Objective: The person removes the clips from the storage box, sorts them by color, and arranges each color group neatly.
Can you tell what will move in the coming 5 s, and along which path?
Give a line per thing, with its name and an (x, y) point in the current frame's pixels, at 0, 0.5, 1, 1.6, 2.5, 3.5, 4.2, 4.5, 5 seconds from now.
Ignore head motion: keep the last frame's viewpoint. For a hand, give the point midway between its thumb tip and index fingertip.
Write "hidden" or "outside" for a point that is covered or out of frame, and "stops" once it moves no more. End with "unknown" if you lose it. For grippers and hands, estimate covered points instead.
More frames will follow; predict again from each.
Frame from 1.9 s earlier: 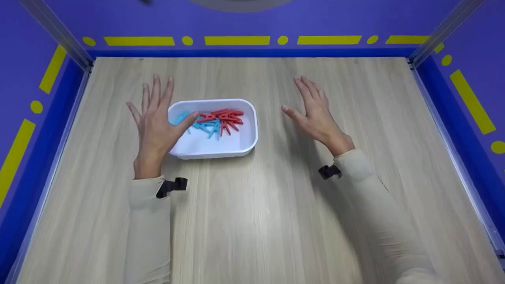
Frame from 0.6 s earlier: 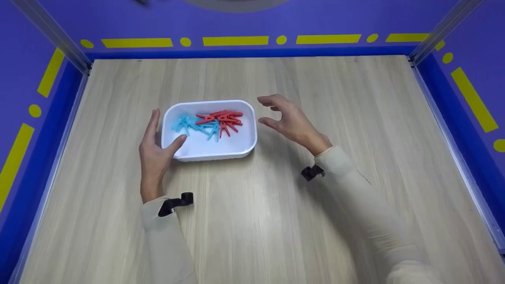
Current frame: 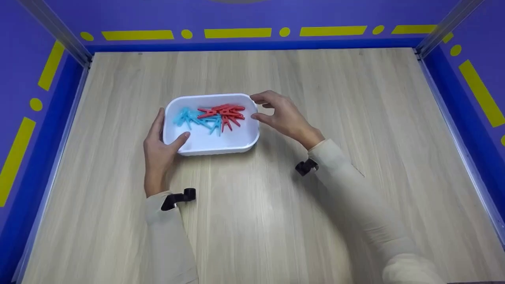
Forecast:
red clothespin: (223, 107) (223, 107) (223, 107) (222, 108) (226, 102) (275, 82) (283, 86) stops
right hand: (255, 112) (250, 112) (238, 116) (234, 118) (233, 109) (280, 92) stops

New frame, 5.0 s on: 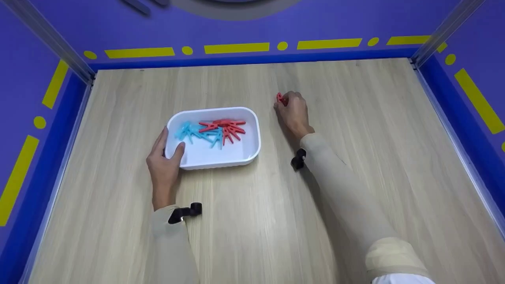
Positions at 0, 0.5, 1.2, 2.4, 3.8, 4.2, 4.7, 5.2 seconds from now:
right hand: (282, 106) (275, 100) (236, 117) (226, 128) (227, 134) (226, 133) (223, 128) (228, 123)

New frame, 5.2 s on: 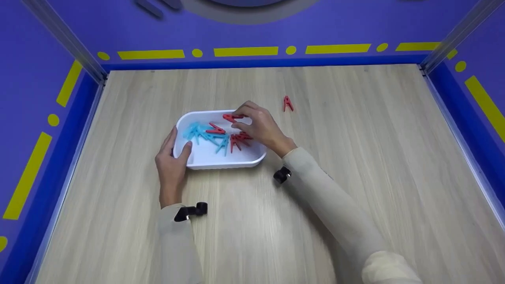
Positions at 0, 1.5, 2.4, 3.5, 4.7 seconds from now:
red clothespin: (232, 118) (306, 99) (302, 102) hidden (303, 102)
right hand: (235, 124) (308, 104) (304, 108) (288, 100) (235, 139)

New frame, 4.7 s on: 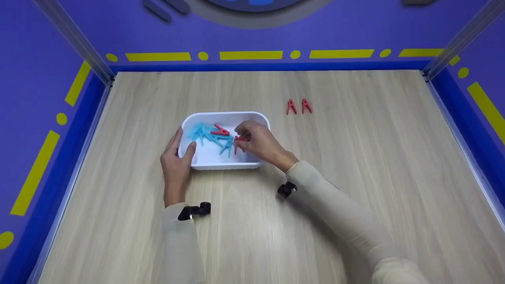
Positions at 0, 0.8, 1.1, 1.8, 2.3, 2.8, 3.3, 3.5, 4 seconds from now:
red clothespin: (238, 145) (236, 143) (237, 142) (231, 138) (236, 128) (260, 114) (278, 109) (283, 110) (296, 109)
right hand: (239, 141) (239, 149) (241, 148) (237, 144) (243, 136) (266, 121) (285, 116) (289, 118) (301, 117)

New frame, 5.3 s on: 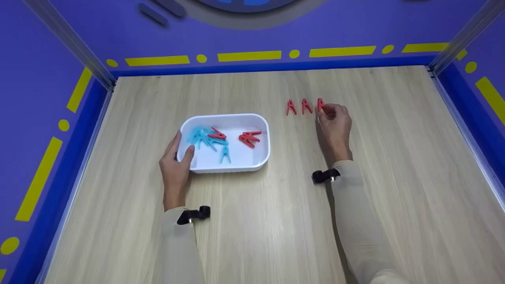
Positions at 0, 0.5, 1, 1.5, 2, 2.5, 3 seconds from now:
right hand: (324, 113) (325, 116) (324, 116) (324, 116) (324, 113) (308, 109) (262, 120)

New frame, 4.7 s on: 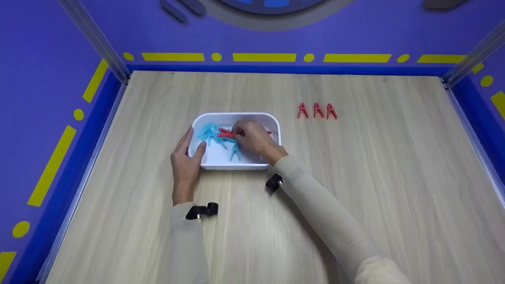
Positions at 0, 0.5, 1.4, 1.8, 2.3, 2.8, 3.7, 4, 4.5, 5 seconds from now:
red clothespin: (227, 133) (232, 125) (288, 115) (296, 121) (304, 130) (305, 134) (306, 134) (307, 133) (306, 129) (305, 125)
right hand: (237, 138) (243, 131) (299, 119) (307, 125) (315, 133) (316, 132) (310, 132) (309, 137) (310, 135) (308, 132)

